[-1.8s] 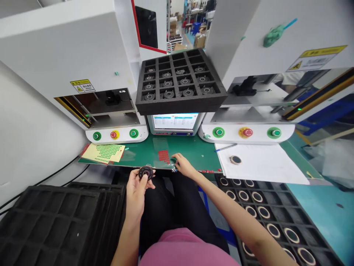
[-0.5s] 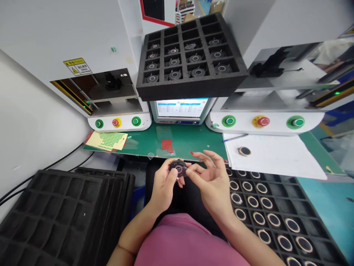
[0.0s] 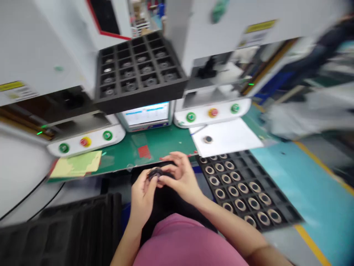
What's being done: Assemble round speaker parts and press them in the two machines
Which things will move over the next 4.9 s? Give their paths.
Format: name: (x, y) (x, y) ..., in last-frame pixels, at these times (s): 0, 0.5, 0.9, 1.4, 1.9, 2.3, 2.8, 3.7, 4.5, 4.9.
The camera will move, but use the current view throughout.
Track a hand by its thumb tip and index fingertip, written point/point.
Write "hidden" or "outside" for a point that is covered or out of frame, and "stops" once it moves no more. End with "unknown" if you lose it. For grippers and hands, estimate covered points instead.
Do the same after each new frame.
round black and rose-gold speaker part: (155, 174) (193, 176) (220, 177) (248, 178) stops
round black and rose-gold speaker part: (208, 140) (208, 140) (208, 140) (208, 140) (205, 137) (167, 179) (163, 189) (169, 192) (138, 182) (136, 177)
left hand: (158, 175)/(158, 172) (194, 173)/(185, 167) (172, 185)/(163, 182) (175, 189)/(170, 187) (168, 186)/(165, 186) (165, 175)/(174, 177) (165, 190)/(165, 186) (171, 196)/(171, 187) (136, 177)/(136, 175) (134, 174)/(135, 172)
right hand: (160, 176)/(171, 155) (250, 162)/(253, 159) (252, 160)/(256, 159) (235, 145)/(242, 141) (201, 132)/(207, 125) (173, 190)/(173, 157) (170, 184)/(170, 181) (178, 186)/(175, 174) (153, 173)/(149, 168) (156, 174)/(154, 170)

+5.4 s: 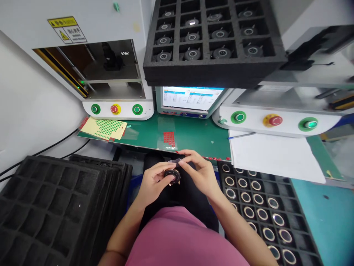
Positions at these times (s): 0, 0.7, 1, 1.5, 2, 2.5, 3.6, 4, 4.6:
round black and rose-gold speaker part: (172, 176) (180, 168) (179, 166) (187, 168) (188, 167) (200, 172) hidden hidden hidden
clear protective film: (175, 162) (195, 175) (194, 176) (188, 172) (191, 168) hidden hidden hidden hidden
left hand: (175, 176)/(177, 167) (187, 168)/(185, 168) (186, 166)/(185, 166) (182, 163)/(191, 164) (189, 167)/(193, 166) (201, 168)/(199, 159) (187, 178)/(181, 175) (172, 192)/(174, 186) outside
right hand: (180, 161)/(179, 165) (198, 174)/(201, 179) (198, 176)/(201, 182) (192, 174)/(194, 180) (192, 171)/(198, 175) (208, 172)/(205, 175) (281, 179)/(289, 181) (224, 180)/(221, 180) (170, 186)/(169, 187)

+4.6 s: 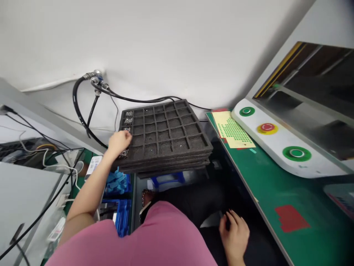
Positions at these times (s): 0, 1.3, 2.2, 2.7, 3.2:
clear protective film: hidden (244, 198) (277, 241) (278, 234) (278, 234)
clear protective film: hidden hidden hidden (127, 138) (135, 132)
left hand: (132, 139)/(134, 140) (247, 196)/(240, 199) (259, 224)/(253, 218) (124, 141)/(120, 145) (135, 133)/(133, 136)
right hand: (226, 215)/(226, 215) (282, 238)/(282, 233) (279, 245)/(290, 236) unknown

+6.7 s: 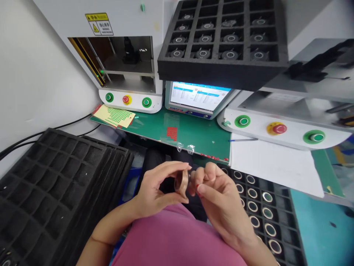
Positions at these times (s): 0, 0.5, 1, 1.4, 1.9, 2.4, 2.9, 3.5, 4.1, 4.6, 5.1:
round black and rose-gold speaker part: (182, 183) (189, 186) (191, 185) (187, 185) (176, 187) (173, 174) (174, 178) (181, 185) (171, 188) (171, 192) (173, 188)
left hand: (189, 199)/(190, 164) (200, 214)/(201, 174) (200, 213)/(203, 173) (198, 211)/(200, 173) (193, 217)/(191, 167) (173, 169)/(179, 173) (184, 180)/(189, 182) (191, 189)/(196, 188) (174, 172)/(184, 191) (177, 176)/(182, 192) (174, 166)/(186, 202)
right hand: (194, 185)/(209, 184) (195, 195)/(215, 197) (197, 193)/(216, 196) (195, 191)/(214, 194) (186, 188)/(183, 170) (194, 168)/(187, 161) (181, 173)/(182, 165) (189, 170)/(189, 170) (179, 205)/(182, 174) (181, 210)/(177, 181) (175, 209)/(170, 170)

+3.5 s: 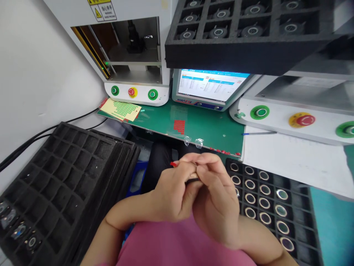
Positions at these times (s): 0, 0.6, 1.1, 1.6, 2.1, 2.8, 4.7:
round black and rose-gold speaker part: (193, 179) (191, 185) (193, 191) (192, 186) (197, 191) (181, 153) (139, 60)
left hand: (201, 183)/(206, 182) (182, 165)/(194, 185) (186, 170)/(191, 186) (183, 159)/(196, 196) (187, 167)/(195, 192) (170, 139)/(177, 153) unknown
right hand: (199, 163)/(199, 163) (188, 199)/(192, 168) (190, 204)/(185, 175) (184, 204)/(179, 163) (195, 205)/(185, 174) (207, 169)/(208, 153) (197, 162)/(205, 155)

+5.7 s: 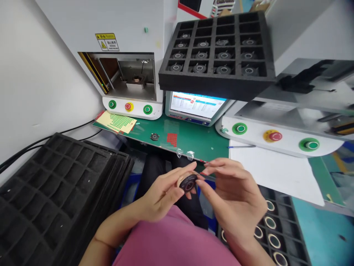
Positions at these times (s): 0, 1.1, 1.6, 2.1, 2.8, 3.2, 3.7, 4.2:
round black and rose-gold speaker part: (188, 181) (192, 190) (191, 189) (190, 183) (182, 186) (186, 192) (192, 199) (191, 197)
left hand: (185, 191)/(201, 165) (202, 207)/(203, 176) (201, 206)/(208, 175) (188, 189)/(205, 172) (191, 179)/(190, 189) (195, 185)/(193, 195) (189, 181)/(200, 205) (189, 181)/(200, 201)
right hand: (199, 180)/(217, 174) (203, 192)/(215, 184) (200, 191)/(209, 175) (219, 181)/(205, 163) (194, 189)/(184, 183) (195, 194)/(187, 185) (187, 214)/(212, 183) (191, 218)/(211, 184)

